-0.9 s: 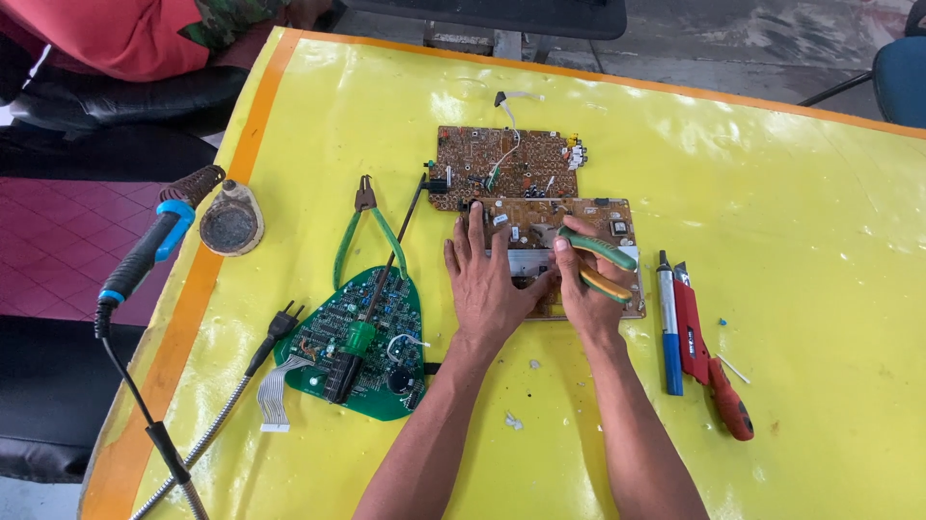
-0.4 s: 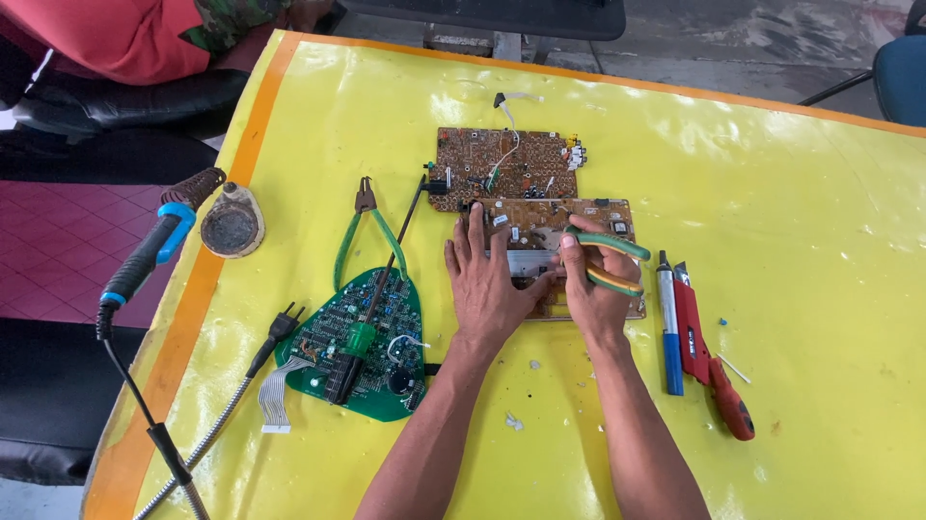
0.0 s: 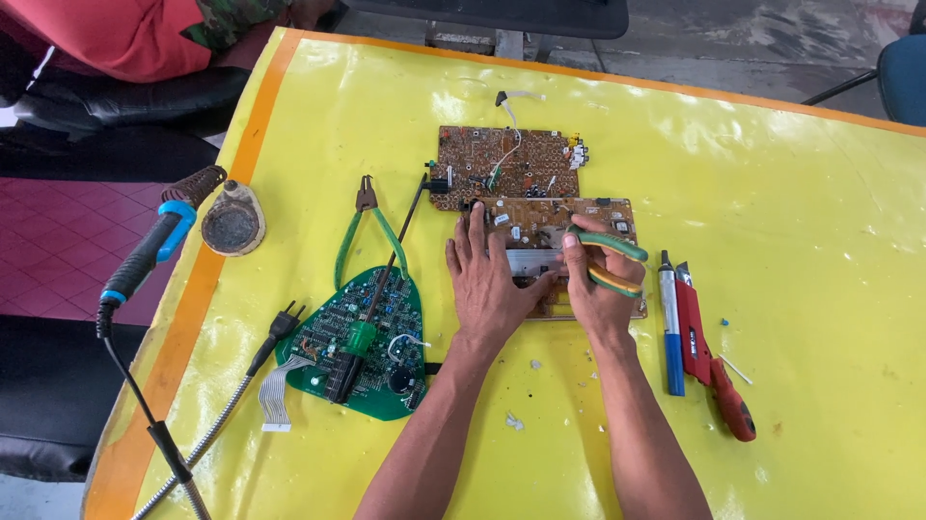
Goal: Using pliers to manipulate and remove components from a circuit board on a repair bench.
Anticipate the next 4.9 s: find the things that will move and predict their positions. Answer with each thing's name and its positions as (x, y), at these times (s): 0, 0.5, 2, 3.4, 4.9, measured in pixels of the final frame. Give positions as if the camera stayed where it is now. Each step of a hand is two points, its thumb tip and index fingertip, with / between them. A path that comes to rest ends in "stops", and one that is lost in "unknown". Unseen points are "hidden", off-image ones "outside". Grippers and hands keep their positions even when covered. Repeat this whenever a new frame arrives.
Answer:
green and yellow handled pliers: (596, 256) (625, 247) (623, 248) (594, 256) (600, 231)
right hand: (570, 237)/(574, 219) (599, 231)/(599, 213) (595, 236)/(602, 218) (564, 240)/(567, 219) (565, 226)/(561, 211)

